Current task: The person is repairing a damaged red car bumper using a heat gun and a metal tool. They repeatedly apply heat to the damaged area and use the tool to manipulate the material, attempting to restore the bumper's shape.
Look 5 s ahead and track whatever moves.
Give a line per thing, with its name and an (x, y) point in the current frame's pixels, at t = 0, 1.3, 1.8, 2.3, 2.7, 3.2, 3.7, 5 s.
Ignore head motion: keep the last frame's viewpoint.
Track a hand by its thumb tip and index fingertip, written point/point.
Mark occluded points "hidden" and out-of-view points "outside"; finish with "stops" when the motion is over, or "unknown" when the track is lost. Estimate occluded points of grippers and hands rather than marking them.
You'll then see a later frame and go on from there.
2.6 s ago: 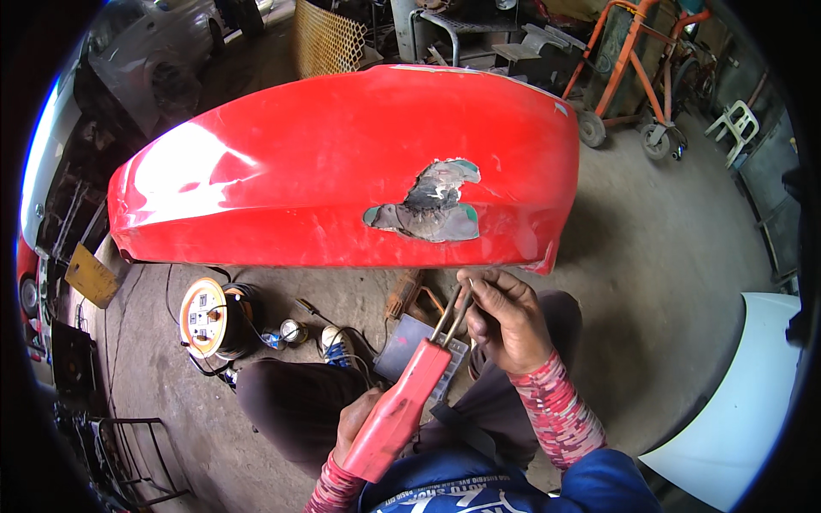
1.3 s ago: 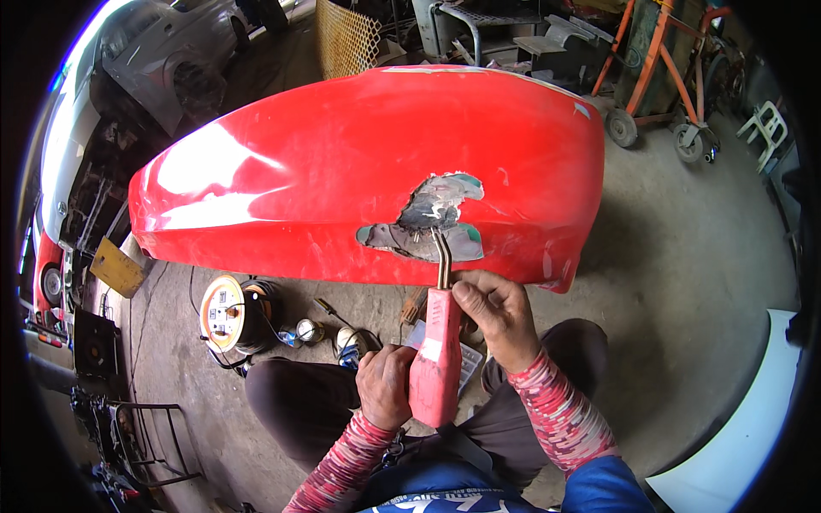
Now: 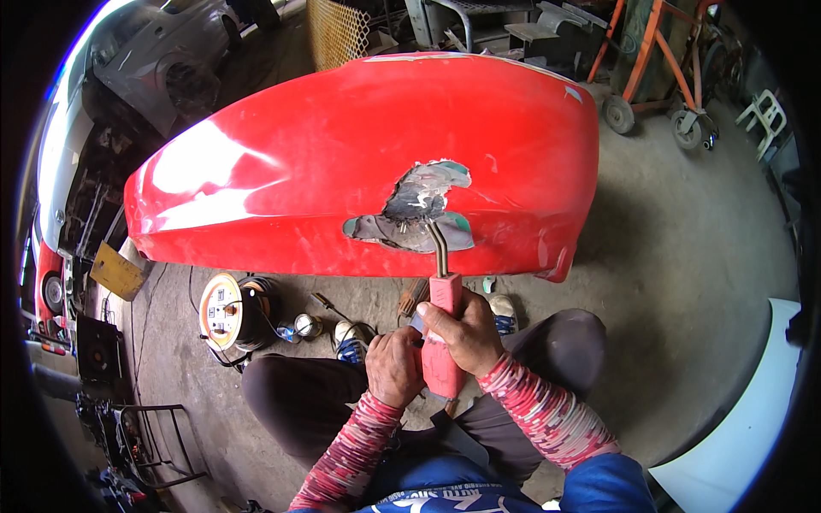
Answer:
left hand: (426, 352)/(414, 335) (427, 351)/(418, 333) (433, 352)/(421, 337) (437, 355)/(420, 338) stops

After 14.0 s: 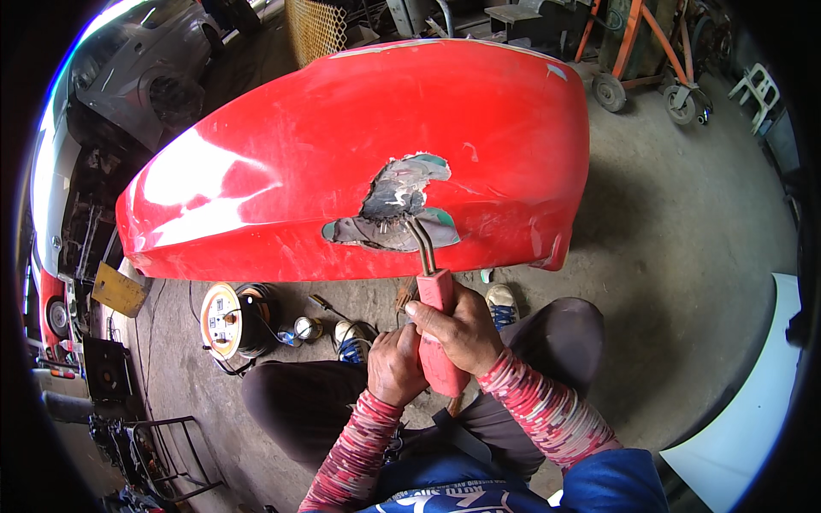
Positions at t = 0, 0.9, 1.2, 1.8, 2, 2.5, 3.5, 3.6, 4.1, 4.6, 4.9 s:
pink hot stapler gun: (439, 331) (439, 331) (439, 330) (441, 330) (441, 330) (441, 329) (442, 335) (442, 336) (408, 362) (244, 345) (226, 356)
left hand: (439, 353)/(419, 339) (439, 354)/(419, 338) (439, 352)/(419, 339) (438, 352)/(420, 338) (438, 352)/(420, 339) (439, 352)/(423, 336) (434, 354)/(424, 333) (433, 355)/(423, 335) (404, 372)/(391, 351) (243, 365)/(235, 350) (256, 367)/(242, 348)
right hand: (412, 307)/(421, 305) (412, 306)/(423, 308) (412, 307)/(423, 306) (415, 304)/(424, 305) (414, 305)/(424, 306) (414, 307)/(425, 308) (416, 311)/(423, 309) (416, 314)/(422, 310) (385, 337)/(390, 333) (386, 319)/(397, 326) (390, 318)/(398, 319)

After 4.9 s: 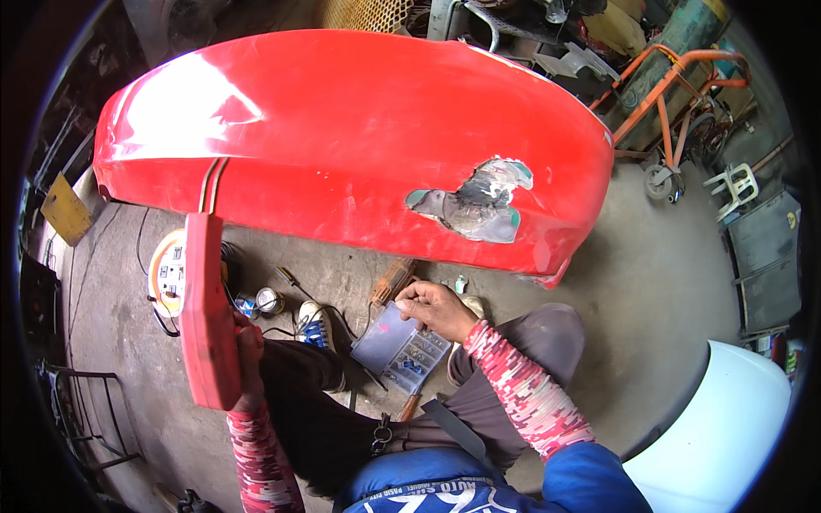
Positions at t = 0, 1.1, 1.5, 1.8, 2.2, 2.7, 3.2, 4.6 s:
pink hot stapler gun: (209, 312) (157, 314) (159, 312) (158, 314) (156, 315) (155, 317) (152, 324) (140, 333)
left hand: (247, 331)/(229, 305) (173, 313)/(181, 297) (175, 311)/(184, 299) (171, 314)/(181, 299) (174, 316)/(181, 298) (170, 318)/(179, 299) (164, 325)/(174, 305) (155, 346)/(161, 327)
right hand: (400, 303)/(401, 306) (501, 220)/(497, 207) (481, 166)/(478, 134) (476, 169)/(477, 152) (478, 186)/(479, 180) (409, 351)/(412, 338) (404, 347)/(408, 333) (430, 338)/(439, 343)

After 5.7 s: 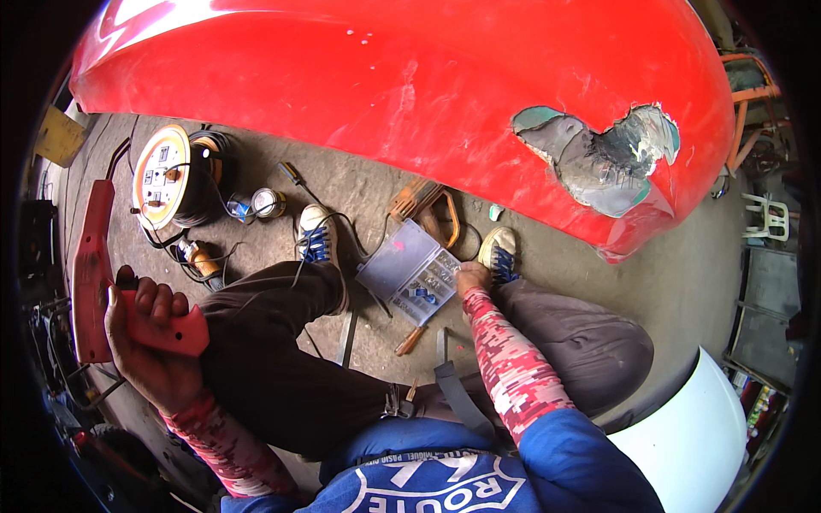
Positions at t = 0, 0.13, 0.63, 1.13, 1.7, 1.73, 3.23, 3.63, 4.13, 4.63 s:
pink hot stapler gun: (100, 285) (99, 285) (100, 280) (99, 279) (98, 286) (98, 286) (104, 283) (145, 314) (236, 342) (247, 364)
left hand: (113, 300)/(127, 264) (116, 299)/(127, 262) (117, 296)/(129, 258) (116, 295)/(130, 259) (118, 300)/(131, 264) (118, 301)/(131, 264) (131, 276)/(138, 243) (191, 306)/(178, 285) (316, 385)/(294, 364) (346, 426)/(322, 388)
right hand: (454, 270)/(456, 268) (455, 270)/(456, 267) (457, 266)/(455, 272) (456, 268)/(455, 276) (458, 270)/(456, 271) (458, 270)/(457, 271) (440, 244)/(442, 242) (378, 318)/(381, 317) (332, 401)/(321, 403) (353, 449)/(331, 417)

